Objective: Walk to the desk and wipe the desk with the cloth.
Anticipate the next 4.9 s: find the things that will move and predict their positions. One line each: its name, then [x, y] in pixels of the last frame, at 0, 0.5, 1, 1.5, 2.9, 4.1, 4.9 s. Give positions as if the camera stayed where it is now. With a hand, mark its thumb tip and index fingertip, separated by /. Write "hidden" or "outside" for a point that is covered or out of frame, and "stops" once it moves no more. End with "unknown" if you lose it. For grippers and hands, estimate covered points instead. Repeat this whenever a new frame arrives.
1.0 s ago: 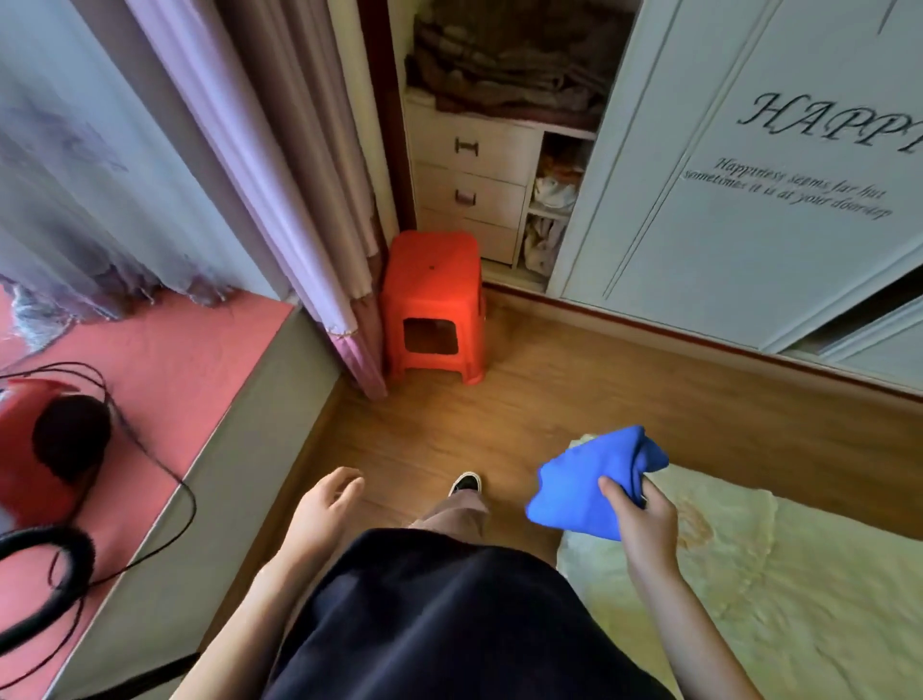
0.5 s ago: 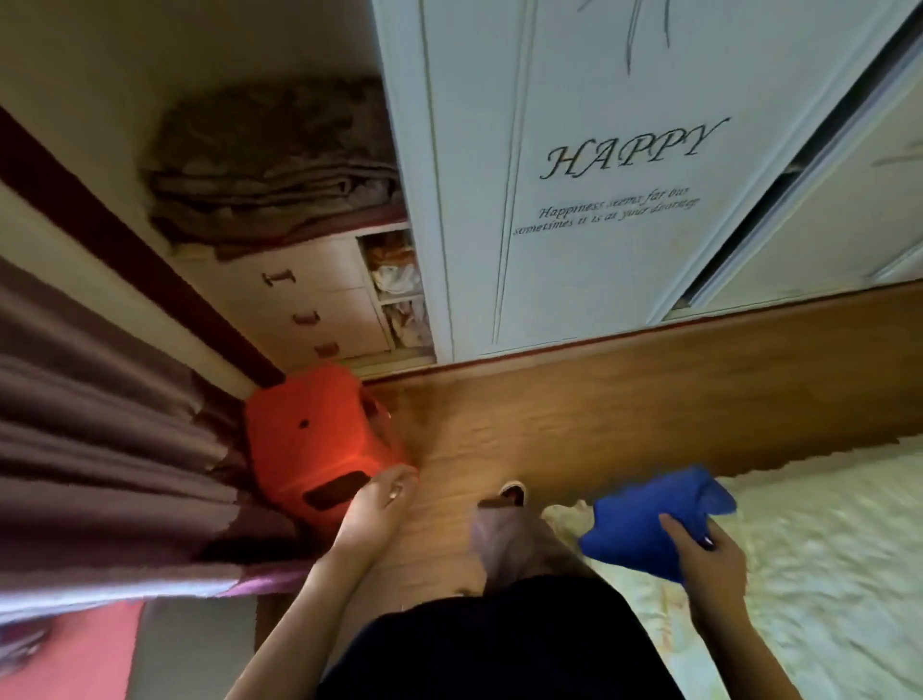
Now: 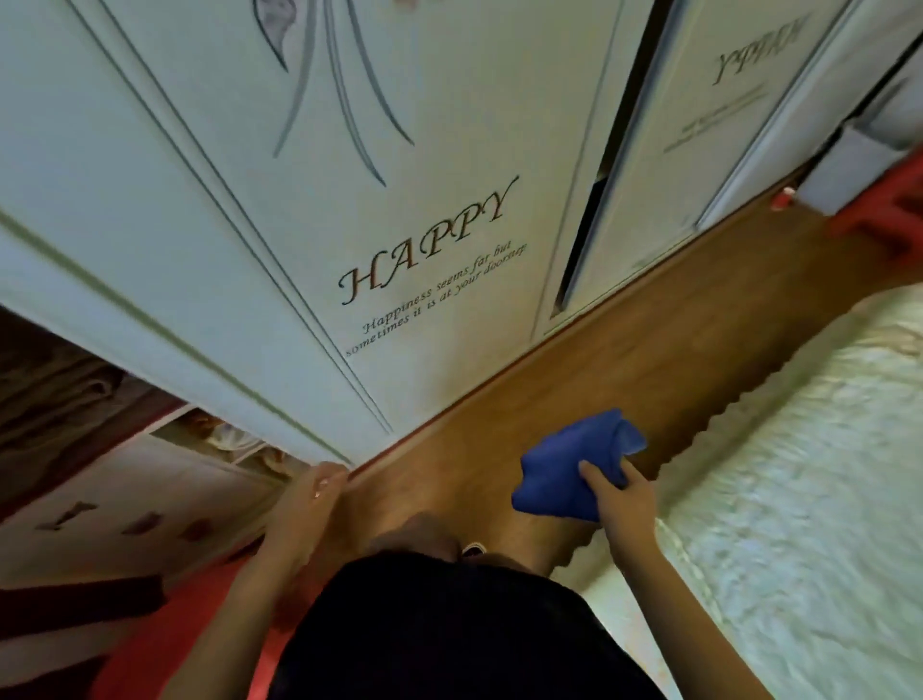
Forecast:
blue cloth: [573, 466] [692, 360] [838, 305] outside outside outside outside
left hand: [347, 477]/[356, 481] [536, 277]/[539, 285] [698, 197]/[698, 205] [783, 135]/[792, 138] outside outside outside
right hand: [581, 463]/[585, 459] [705, 359]/[709, 365] [853, 302]/[851, 312] outside outside outside outside

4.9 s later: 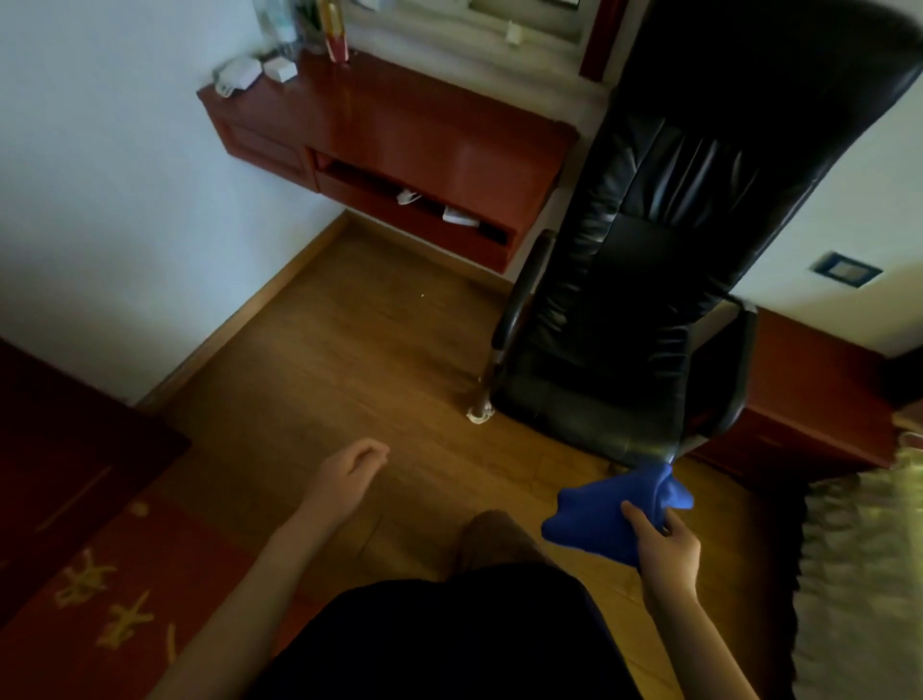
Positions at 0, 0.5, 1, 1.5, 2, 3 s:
blue cloth: [611, 514] [545, 286] [514, 173] [486, 119] [488, 151] [514, 118]
left hand: [380, 452]/[392, 457] [388, 302]/[398, 301] [412, 179]/[417, 187] [431, 120]/[432, 112] [440, 151]/[442, 141] [451, 145]/[453, 133]
right hand: [624, 502]/[630, 506] [554, 278]/[560, 278] [521, 165]/[526, 166] [492, 123]/[494, 126] [475, 158]/[493, 150] [500, 120]/[513, 112]

